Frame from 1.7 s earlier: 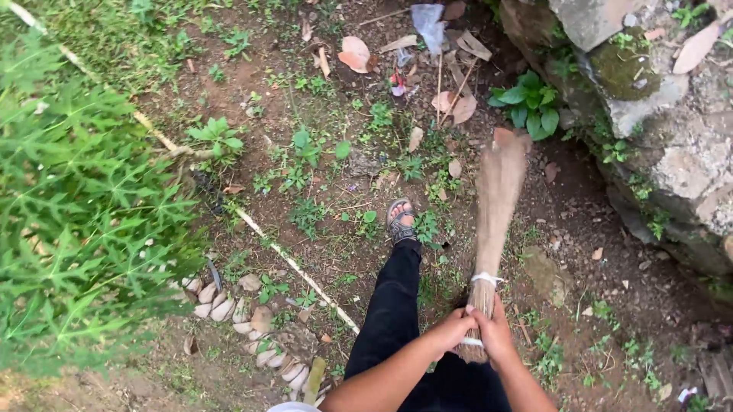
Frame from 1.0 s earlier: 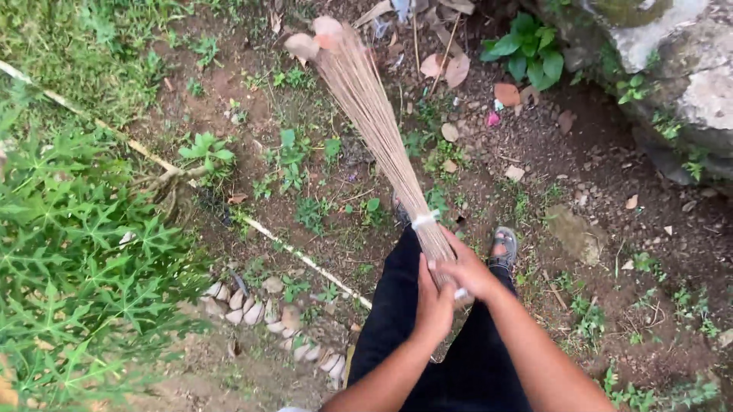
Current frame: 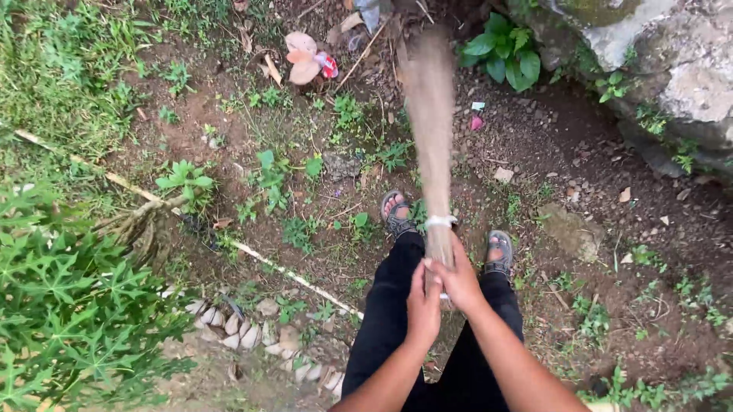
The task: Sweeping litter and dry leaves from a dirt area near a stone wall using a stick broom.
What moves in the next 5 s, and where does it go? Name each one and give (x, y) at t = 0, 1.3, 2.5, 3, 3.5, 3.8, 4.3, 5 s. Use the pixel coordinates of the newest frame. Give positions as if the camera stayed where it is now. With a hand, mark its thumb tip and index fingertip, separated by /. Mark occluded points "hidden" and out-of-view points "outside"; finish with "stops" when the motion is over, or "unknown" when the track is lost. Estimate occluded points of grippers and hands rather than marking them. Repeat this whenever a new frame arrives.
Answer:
stick broom: (434, 154) (498, 237) (484, 233) (340, 120) (439, 186) (396, 106) (432, 93) (311, 48)
left hand: (438, 276)/(426, 258) (477, 333)/(465, 313) (456, 321)/(446, 299) (368, 207)/(359, 194) (423, 243)/(424, 224) (385, 135)/(401, 131) (464, 171)/(456, 151) (427, 103)/(398, 88)
right hand: (431, 260)/(448, 229) (474, 317)/(485, 294) (453, 299)/(470, 275) (356, 192)/(366, 165) (421, 227)/(425, 221) (392, 133)/(390, 139) (461, 161)/(456, 130) (406, 105)/(381, 65)

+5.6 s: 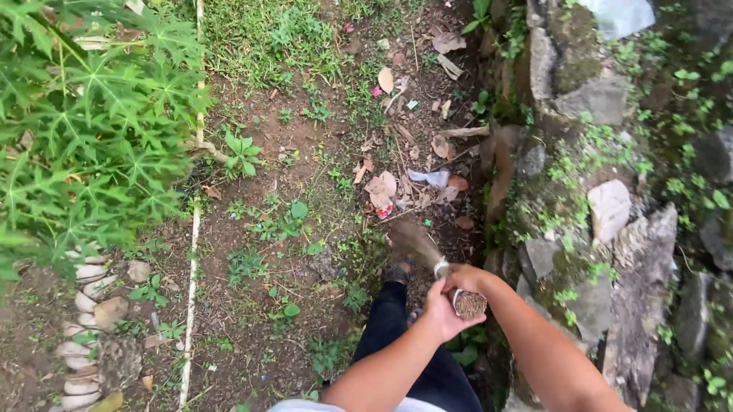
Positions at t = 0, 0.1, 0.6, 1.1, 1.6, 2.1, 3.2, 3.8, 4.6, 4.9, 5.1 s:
stick broom: (433, 259) (432, 230) (418, 229) (434, 125) (408, 165) (387, 187) (454, 192) (472, 253) (451, 194) (434, 118) (423, 73)
pinkish dry leaf: (380, 189) (380, 189) (374, 154) (371, 141) hidden hidden hidden hidden hidden hidden hidden
left hand: (447, 280)/(470, 283) (446, 249)/(468, 256) (456, 254)/(473, 265) (447, 202)/(449, 206) (435, 213)/(443, 220) (421, 221)/(423, 226) (452, 232)/(453, 230) (463, 281)/(465, 287) (435, 215)/(439, 222) (419, 151)/(423, 153) (414, 138)/(411, 133)
right hand: (444, 290)/(440, 271) (445, 262)/(444, 242) (451, 265)/(448, 237) (440, 207)/(446, 175) (429, 214)/(429, 191) (417, 225)/(419, 207) (447, 220)/(441, 225) (455, 269)/(453, 275) (432, 203)/(428, 209) (417, 139)/(418, 143) (412, 111)/(417, 110)

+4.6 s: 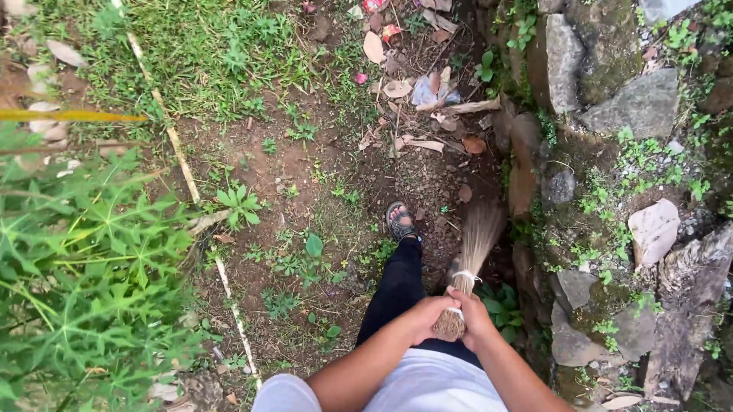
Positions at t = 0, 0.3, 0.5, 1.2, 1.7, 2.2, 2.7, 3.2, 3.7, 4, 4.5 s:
stick broom: (468, 265) (435, 173) (411, 132) (344, 134) (462, 205) (398, 74) (415, 60) (398, 25) (419, 6) (427, 54) outside
small crumpled bluish plastic bag: (433, 92) (433, 92) (433, 92) (433, 92) (433, 92) outside outside stops
left hand: (455, 297)/(461, 296) (425, 221)/(429, 218) (417, 219)/(412, 201) (366, 214)/(365, 200) (438, 229)/(447, 234) (428, 175)/(425, 163) (453, 101)/(463, 99) (467, 63)/(459, 63) (478, 69)/(473, 66) (471, 86)/(481, 87) outside
right hand: (450, 286)/(446, 286) (420, 208)/(422, 206) (408, 198)/(413, 179) (354, 200)/(362, 182) (434, 219)/(436, 222) (414, 159)/(422, 129) (443, 100)/(437, 86) (448, 62)/(440, 38) (461, 61)/(460, 32) (458, 85)/(452, 77) (510, 10)/outside

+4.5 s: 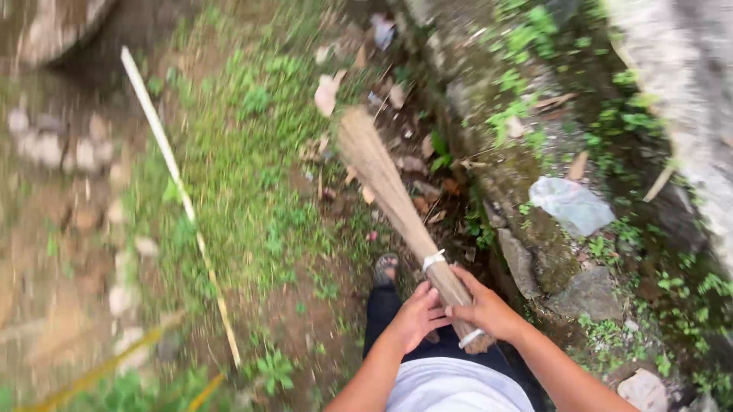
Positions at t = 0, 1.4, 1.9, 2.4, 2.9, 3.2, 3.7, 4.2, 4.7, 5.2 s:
stick broom: (407, 223) outside outside outside outside outside (466, 411) (472, 394) (453, 282) (349, 191)
large translucent plastic bag: (570, 206) (570, 206) (570, 206) (570, 206) (570, 206) (570, 206) (570, 206) (570, 206) (661, 287) (531, 64)
large pale dry leaf: (644, 391) (644, 391) (644, 391) (644, 391) (674, 367) (667, 389) (627, 364) (533, 325) (488, 306) (488, 306)
left hand: (436, 294)/(444, 280) outside/(493, 400) (498, 368)/(522, 360) outside/(506, 388) (394, 368)/(422, 332) outside/(469, 379) outside outside/(443, 392) (352, 349)/(362, 271) (251, 293)/(222, 219)
right hand: (449, 312)/(453, 265) outside outside outside outside outside (484, 388)/(521, 381) (471, 392)/(502, 370) (480, 283)/(494, 256) (408, 176)/(415, 142)

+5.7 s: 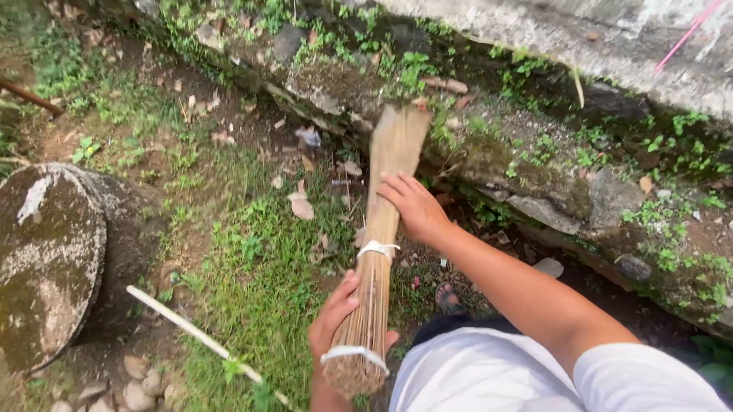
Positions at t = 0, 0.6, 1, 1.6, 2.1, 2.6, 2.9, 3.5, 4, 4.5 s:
stick broom: (378, 240) (398, 205) (343, 201) (335, 147) (359, 129) (368, 152) (316, 221) (424, 273) (548, 308) (427, 247)
left hand: (398, 337)/(354, 299) (393, 288)/(352, 255) (312, 294)/(262, 259) (394, 207)/(329, 180) (413, 179)/(360, 153) (374, 214)/(323, 193) (335, 312)/(263, 282) (449, 332)/(444, 289) (519, 312)/(527, 310) (485, 317)/(464, 317)
right hand: (401, 214)/(383, 188) (422, 193)/(403, 170) (386, 173)/(362, 150) (350, 130)/(322, 109) (369, 127)/(344, 109) (394, 147)/(369, 127) (352, 186)/(324, 161) (435, 280)/(426, 285) (540, 308)/(531, 313) (451, 289)/(458, 272)

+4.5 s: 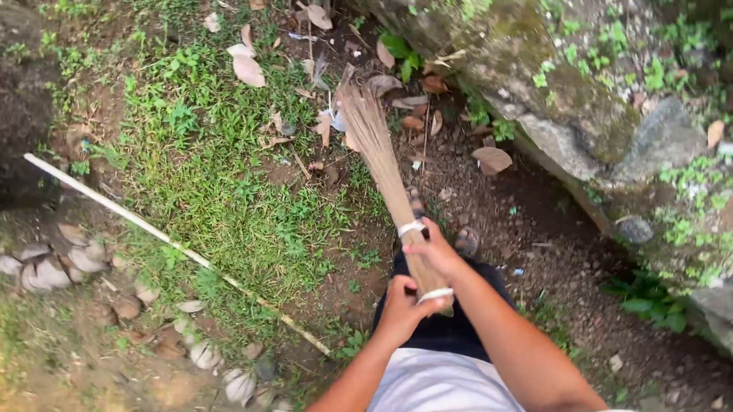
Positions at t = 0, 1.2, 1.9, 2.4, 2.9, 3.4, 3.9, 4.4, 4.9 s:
stick broom: (392, 189) (422, 200) (297, 166) (294, 100) (295, 136) (210, 63) (289, 112) (225, 37) (285, 67)
large translucent plastic bag: hidden (247, 89) (203, 125) (221, 109) stops
red and white wrapper: hidden hidden (161, 71) (223, 81) (223, 81) (145, 49) (242, 60) stops
left hand: (442, 300)/(418, 288) (405, 247)/(402, 237) (346, 230)/(323, 215) (295, 133)/(298, 131) (327, 123)/(347, 115) (272, 90)/(275, 91) (314, 103)/(329, 94) (293, 94)/(280, 99) (271, 65)/(283, 79)
right hand: (410, 245)/(425, 219) (369, 208)/(369, 211) (316, 215)/(322, 207) (295, 125)/(300, 128) (325, 140)/(328, 133) (256, 98)/(251, 65) (305, 117)/(315, 107) (274, 95)/(283, 63) (278, 69)/(279, 84)

